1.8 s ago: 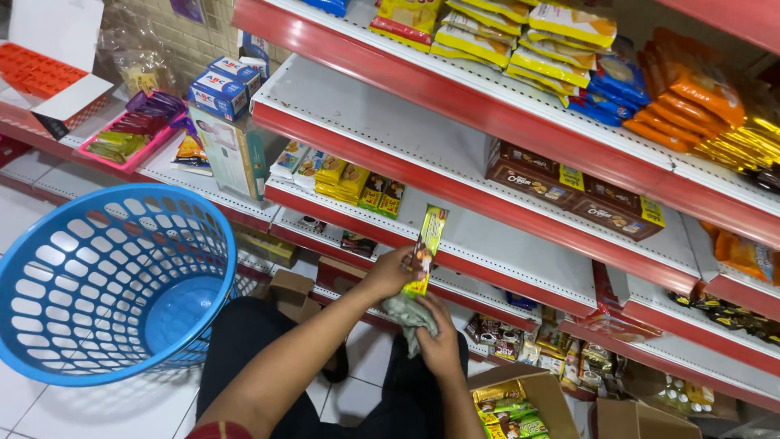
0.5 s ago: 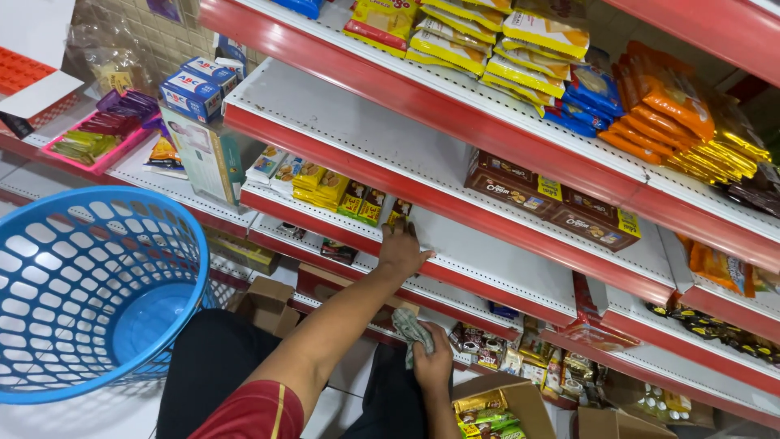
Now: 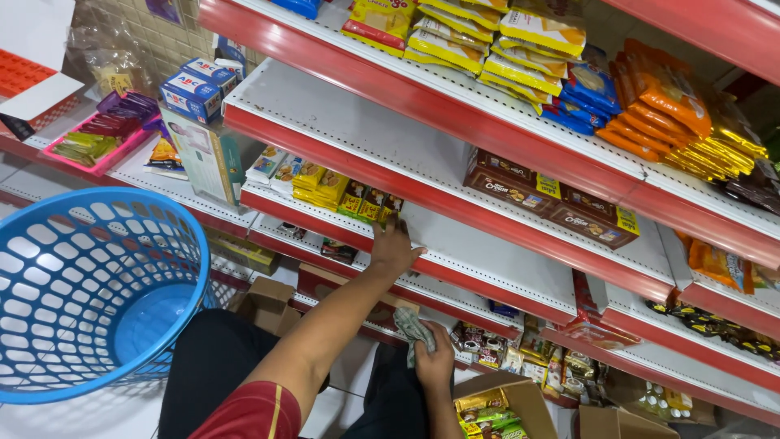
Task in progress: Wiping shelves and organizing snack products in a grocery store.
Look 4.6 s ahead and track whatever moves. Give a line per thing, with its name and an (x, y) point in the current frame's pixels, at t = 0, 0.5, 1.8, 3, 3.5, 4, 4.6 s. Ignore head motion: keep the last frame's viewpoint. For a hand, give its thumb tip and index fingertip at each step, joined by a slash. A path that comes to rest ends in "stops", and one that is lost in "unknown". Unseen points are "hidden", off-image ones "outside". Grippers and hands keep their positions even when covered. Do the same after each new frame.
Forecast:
green checked cloth: (413, 329) (421, 325) (488, 346) (378, 338) (382, 315) (332, 384) (324, 349)
green and yellow biscuit packet: hidden hidden hidden (343, 352) (329, 360) (321, 322) (333, 320)
left hand: (425, 250)/(401, 224) (433, 262)/(416, 234) (473, 361)/(473, 341) (343, 338)/(358, 339) (338, 358)/(346, 318) (315, 306)/(324, 296) (301, 292)/(344, 293)
right hand: (421, 341)/(424, 320) (428, 335)/(432, 318) (485, 426)/(500, 436) (362, 356)/(363, 341) (379, 339)/(391, 310) (353, 394)/(348, 369) (339, 386)/(329, 350)

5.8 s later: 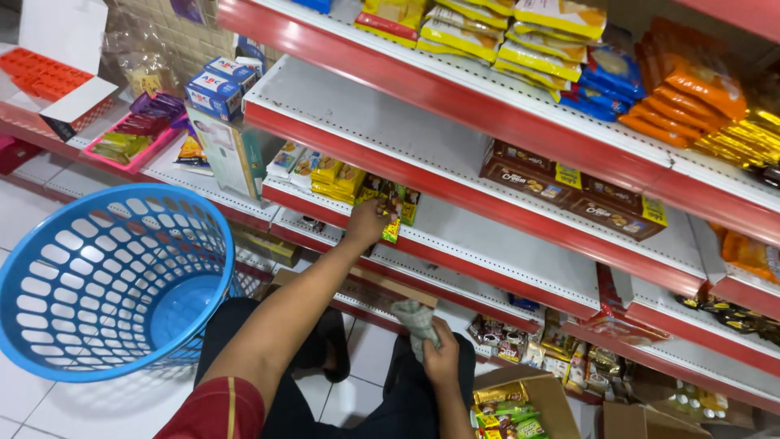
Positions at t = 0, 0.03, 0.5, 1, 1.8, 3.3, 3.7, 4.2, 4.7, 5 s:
green checked cloth: (416, 322) (413, 323) (413, 323) (412, 325) (411, 327) (519, 345) (514, 341) (514, 344) (417, 337) (397, 338)
green and yellow biscuit packet: (391, 213) (391, 210) (380, 193) (375, 196) stops
green and yellow biscuit packet: hidden hidden hidden hidden hidden hidden hidden (518, 391) (386, 348) (374, 360)
left hand: (396, 217)/(392, 205) (397, 213)/(392, 201) (389, 202)/(388, 189) (401, 223)/(390, 207) (404, 220)/(384, 202) (501, 358)/(517, 342) (501, 357)/(512, 339) (514, 366)/(511, 357) (385, 336)/(398, 338) (366, 343)/(385, 346)
right hand: (430, 339)/(431, 318) (428, 340)/(429, 319) (427, 342)/(427, 320) (427, 342)/(427, 321) (427, 343)/(426, 322) (498, 399)/(503, 410) (489, 398)/(495, 419) (524, 400)/(524, 405) (444, 362)/(447, 342) (404, 349)/(404, 329)

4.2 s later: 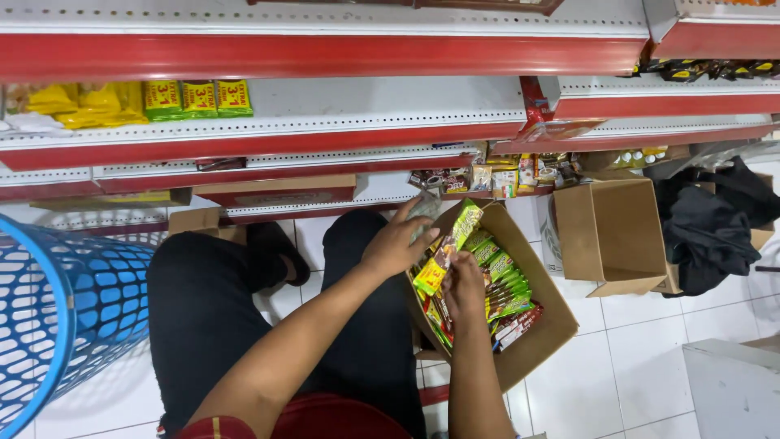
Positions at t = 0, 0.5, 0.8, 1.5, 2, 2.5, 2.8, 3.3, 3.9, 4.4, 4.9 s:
green checked cloth: (425, 210) (306, 258) (283, 269) (273, 309) (281, 286) (271, 296) (271, 295) (246, 247) (291, 246) (220, 316) (250, 343)
green and yellow biscuit packet: (447, 249) (279, 283) (270, 302) (228, 290) (255, 260) (240, 275) (234, 277) (257, 310) (240, 289) (216, 269) (249, 264)
left hand: (431, 234)/(427, 223) (269, 273)/(291, 264) (248, 292)/(280, 279) (229, 282)/(231, 266) (182, 278)/(242, 259) (184, 272)/(235, 248) (230, 283)/(235, 239) (254, 307)/(263, 257) (229, 273)/(232, 241) (199, 252)/(231, 235) (242, 267)/(250, 258)
right hand: (455, 256)/(456, 259) (341, 277)/(347, 244) (290, 282)/(294, 252) (254, 317)/(266, 285) (253, 296)/(270, 259) (244, 309)/(262, 268) (253, 312)/(265, 278) (278, 277)/(248, 248) (306, 270)/(294, 239) (258, 334)/(221, 318) (284, 339)/(235, 306)

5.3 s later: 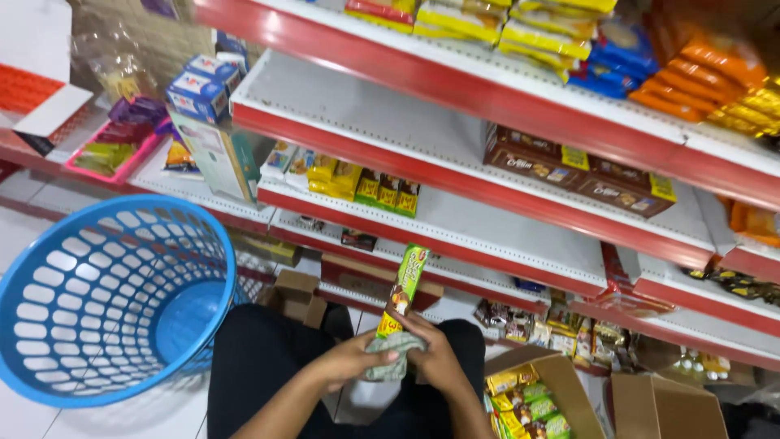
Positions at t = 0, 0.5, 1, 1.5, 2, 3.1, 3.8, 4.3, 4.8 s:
green checked cloth: (390, 354) (364, 303) (374, 303) (371, 300) (371, 302) (367, 306) (518, 365) (528, 372) (523, 366)
green and yellow biscuit packet: (402, 291) (422, 232) (415, 209) (410, 206) (404, 205) (407, 210) (419, 206) stops
left hand: (395, 355)/(395, 331) (349, 319)/(357, 287) (359, 319)/(365, 288) (358, 316)/(363, 287) (359, 317)/(363, 288) (356, 319)/(361, 291) (494, 379)/(503, 352) (513, 384)/(530, 364) (538, 395)/(522, 381)
right hand: (415, 353)/(396, 311) (420, 248)/(422, 241) (403, 203)/(407, 190) (398, 201)/(405, 196) (392, 199)/(399, 194) (415, 206)/(426, 203) (537, 389)/(520, 364) (545, 425)/outside (547, 417)/(539, 424)

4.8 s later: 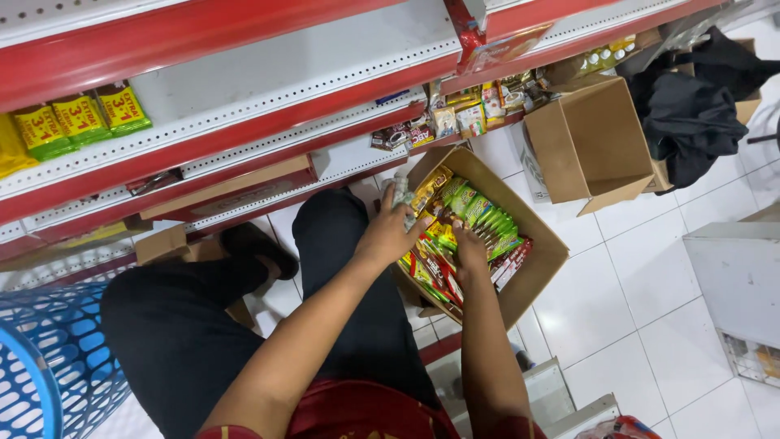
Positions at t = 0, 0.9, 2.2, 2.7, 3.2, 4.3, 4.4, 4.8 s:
green checked cloth: (403, 200) (292, 261) (249, 229) (215, 316) (251, 316) (185, 263) stops
green and yellow biscuit packet: (451, 228) (260, 309) (228, 291) (188, 274) (219, 256) (199, 85) (189, 82) (199, 83)
left hand: (426, 222)/(410, 214) (249, 303)/(266, 262) (200, 272)/(236, 255) (144, 268)/(184, 237) (213, 268)/(219, 239) (185, 284)/(154, 248) (182, 285)/(150, 254) (184, 291)/(152, 258)
right hand: (456, 223)/(454, 230) (286, 271)/(283, 257) (260, 252)/(253, 226) (255, 315)/(232, 310) (279, 311)/(246, 294) (205, 102)/(206, 59) (195, 93)/(203, 48) (197, 82)/(185, 42)

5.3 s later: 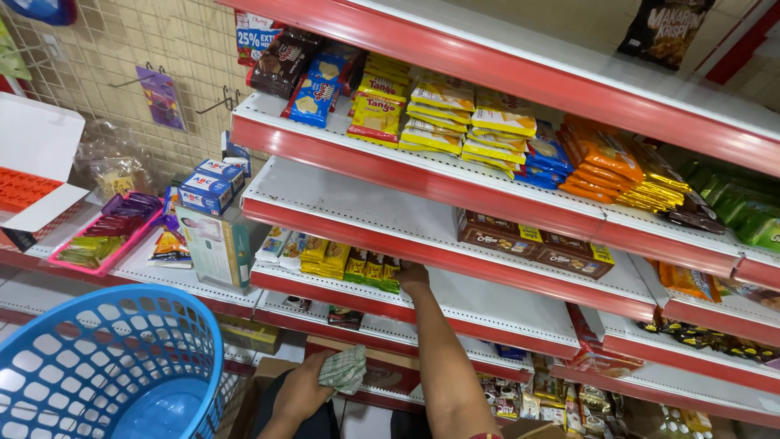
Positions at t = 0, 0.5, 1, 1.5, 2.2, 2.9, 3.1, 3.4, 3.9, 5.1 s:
right hand: (391, 274)/(399, 257) (389, 282)/(398, 272) (385, 285)/(401, 294) (386, 291)/(401, 294) (386, 296)/(401, 293) (387, 292)/(402, 290) (393, 283)/(403, 288) (392, 286)/(402, 287) (391, 294)/(410, 292) (378, 288)/(378, 289)

